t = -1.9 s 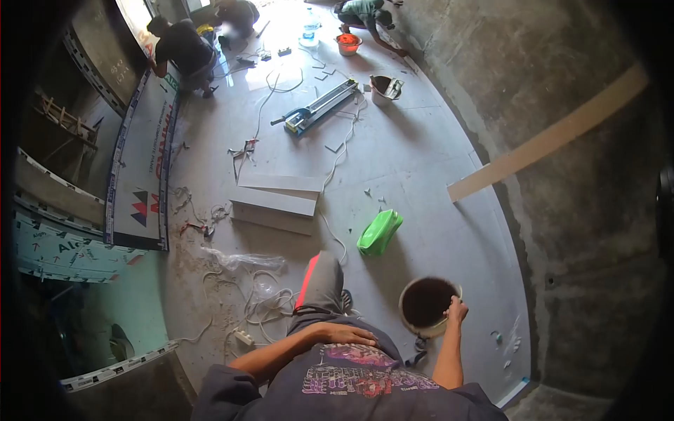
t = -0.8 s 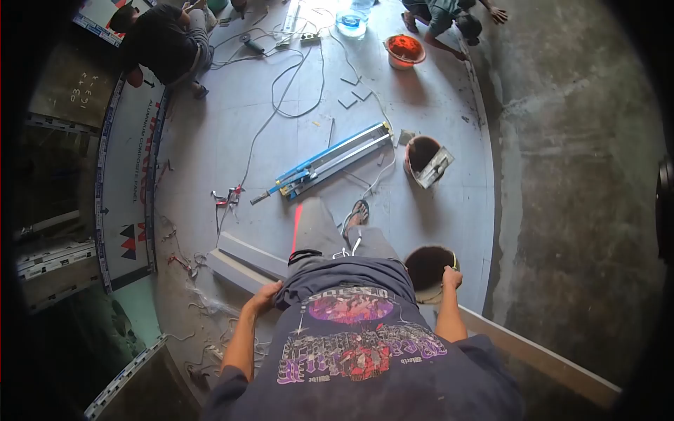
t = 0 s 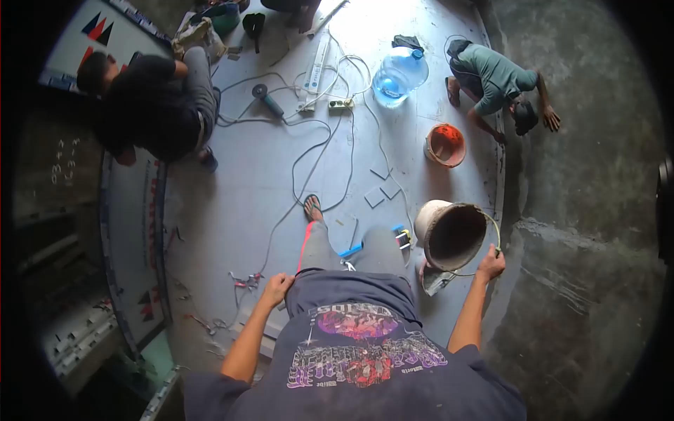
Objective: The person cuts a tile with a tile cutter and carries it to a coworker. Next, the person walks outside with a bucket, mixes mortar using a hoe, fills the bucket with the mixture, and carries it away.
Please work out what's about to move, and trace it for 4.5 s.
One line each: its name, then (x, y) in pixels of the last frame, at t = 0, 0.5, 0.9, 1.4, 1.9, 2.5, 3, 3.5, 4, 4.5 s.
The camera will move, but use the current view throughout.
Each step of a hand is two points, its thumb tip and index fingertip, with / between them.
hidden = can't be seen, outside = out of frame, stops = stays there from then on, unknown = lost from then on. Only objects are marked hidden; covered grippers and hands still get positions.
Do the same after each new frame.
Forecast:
cement-stained bucket with wire handle: (451, 235) (479, 101) outside outside outside outside outside outside outside outside
left hand: (291, 272)/(285, 279) (376, 101)/(359, 105) (320, 19)/(316, 25) (333, 2)/(329, 8) outside outside outside outside outside outside
right hand: (494, 243)/(493, 252) (521, 98)/(525, 110) outside outside outside outside outside outside outside outside

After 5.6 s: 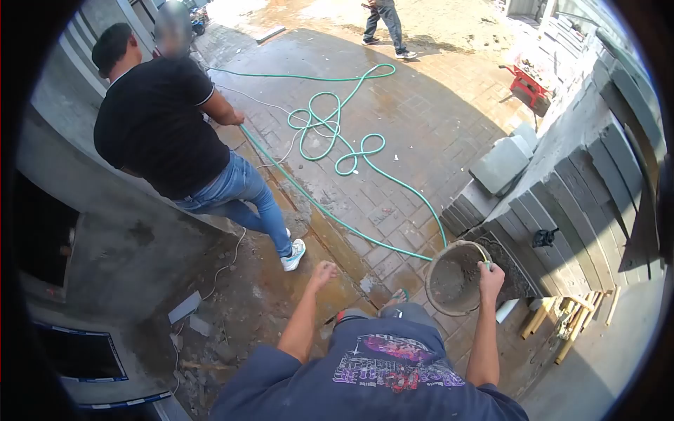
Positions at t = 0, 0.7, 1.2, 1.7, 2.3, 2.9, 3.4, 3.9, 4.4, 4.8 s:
cement-stained bucket with wire handle: (458, 278) (455, 90) (493, 51) (488, 22) (482, 3) outside (500, 4) (524, 14) (538, 22) (546, 28)
left hand: (335, 264)/(335, 266) (363, 142)/(357, 146) (398, 67)/(395, 71) (426, 67)/(426, 73) (458, 6)/(456, 9) (446, 14)/(445, 17) (481, 0)/(479, 2) outside outside (532, 10)/(532, 11)
right hand: (481, 262)/(484, 271) (486, 80)/(487, 84) (504, 48)/(503, 50) (496, 20)/(497, 21) (479, 0)/(480, 3) outside (500, 3)/(500, 5) (527, 13)/(527, 15) (546, 22)/(545, 22) (548, 27)/(549, 29)

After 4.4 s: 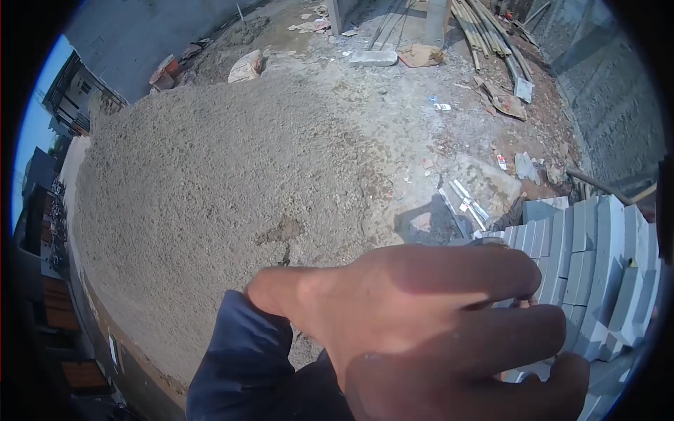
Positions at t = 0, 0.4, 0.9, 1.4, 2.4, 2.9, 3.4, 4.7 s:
cement-stained bucket with wire handle: (464, 301) (503, 198) (448, 91) (408, 32) outside outside outside (284, 5)
left hand: (489, 355)/(465, 336) (426, 106)/(423, 114) (305, 190)/(310, 196) outside (265, 13)/(266, 16) (253, 19)/(254, 21) (241, 12)/(242, 13) (236, 10)/(235, 10)
right hand: (522, 294)/(517, 300) (514, 162)/(516, 171) (463, 74)/(466, 78) (405, 13)/(409, 17) outside outside outside outside

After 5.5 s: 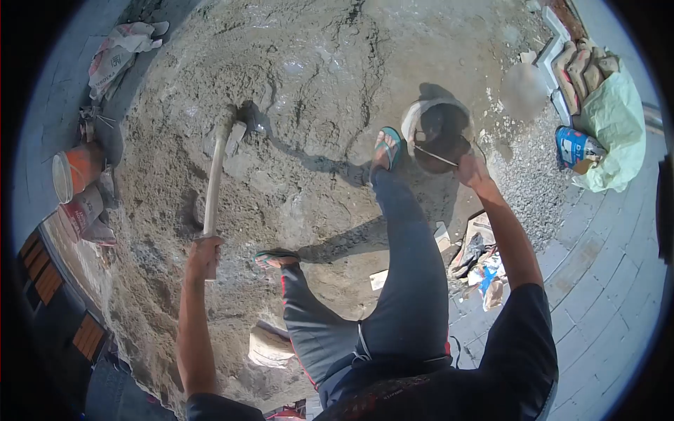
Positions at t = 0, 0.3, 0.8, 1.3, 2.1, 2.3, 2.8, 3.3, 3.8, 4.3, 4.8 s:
cement-stained bucket with wire handle: (436, 135) (433, 158) (395, 158) stops
wooden-handled hoe: (215, 184) (224, 214) (251, 199) (270, 205) (286, 207) (294, 223) (269, 213) (255, 220) (226, 175) (228, 203) (250, 193)
left hand: (220, 240)/(219, 246) (236, 254)/(236, 258) (283, 266)/(284, 264) (298, 254)/(303, 257) (299, 270)/(304, 273) (307, 294)/(309, 291) (288, 267)/(292, 268) (264, 260)/(265, 267) (248, 240)/(251, 244) (249, 257)/(251, 260) (270, 266)/(273, 263)
right hand: (455, 167)/(461, 167) (433, 163)/(439, 149) (219, 223)/(224, 222) (247, 219)/(247, 208) (259, 214)/(262, 211) (257, 241)/(261, 234) (240, 225)/(241, 217) (229, 228)/(233, 219) (202, 195)/(204, 189) (195, 220)/(196, 214) (215, 215)/(216, 207)

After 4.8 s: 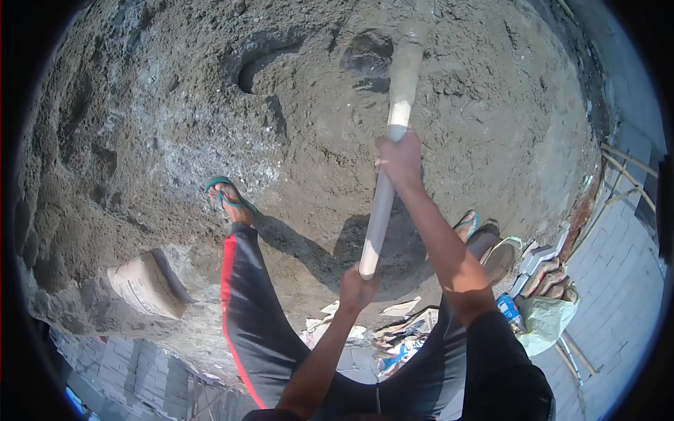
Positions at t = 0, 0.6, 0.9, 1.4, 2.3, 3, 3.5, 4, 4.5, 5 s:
wooden-handled hoe: (393, 153) (369, 222) (409, 47) (352, 231) (399, 187) (377, 149) (379, 87) (350, 211) (399, 143) (427, 157)
left hand: (377, 274)/(370, 267) (365, 328)/(359, 321) (411, 128)/(407, 137) (342, 331)/(336, 324) (365, 293)/(359, 287) (342, 245)/(332, 239) (330, 168)/(321, 164) (341, 306)/(331, 300) (389, 244)/(382, 250) (396, 270)/(390, 265)
right hand: (384, 140)/(391, 131) (364, 212)/(375, 201) (411, 8)/(420, 12) (345, 225)/(353, 217) (394, 176)/(397, 175) (379, 109)/(392, 104) (391, 51)/(398, 51) (347, 187)/(362, 180) (398, 116)/(414, 108) (424, 135)/(443, 125)

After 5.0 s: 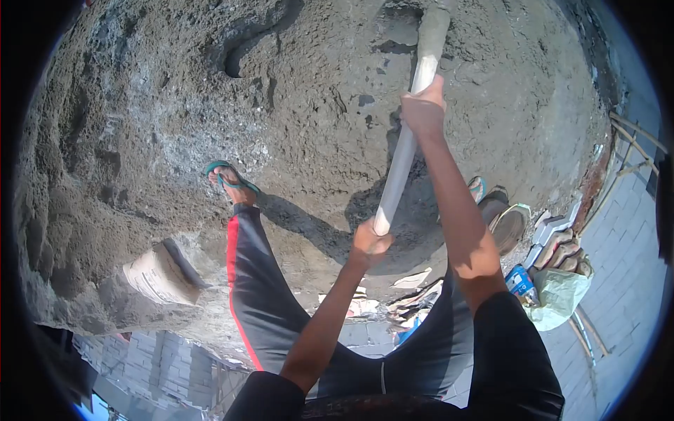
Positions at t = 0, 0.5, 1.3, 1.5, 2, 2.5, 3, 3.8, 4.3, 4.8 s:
wooden-handled hoe: (413, 118) (425, 218) (307, 298) (330, 196) (310, 156) (300, 130) (362, 87) (373, 194) (365, 205) (296, 305)
left hand: (391, 237)/(385, 232) (364, 320)/(361, 306) (225, 352)/(222, 343) (325, 292)/(318, 289) (348, 249)/(344, 252) (353, 242)/(351, 245) (369, 192)/(360, 197) (376, 293)/(370, 292) (334, 277)/(324, 271) (201, 333)/(194, 328)
right hand: (406, 96)/(426, 85) (418, 212)/(435, 200) (312, 264)/(314, 263) (322, 175)/(322, 177) (295, 138)/(297, 140) (290, 112)/(300, 98) (357, 48)/(371, 40) (368, 171)/(378, 164) (373, 169)/(375, 171) (300, 289)/(305, 285)

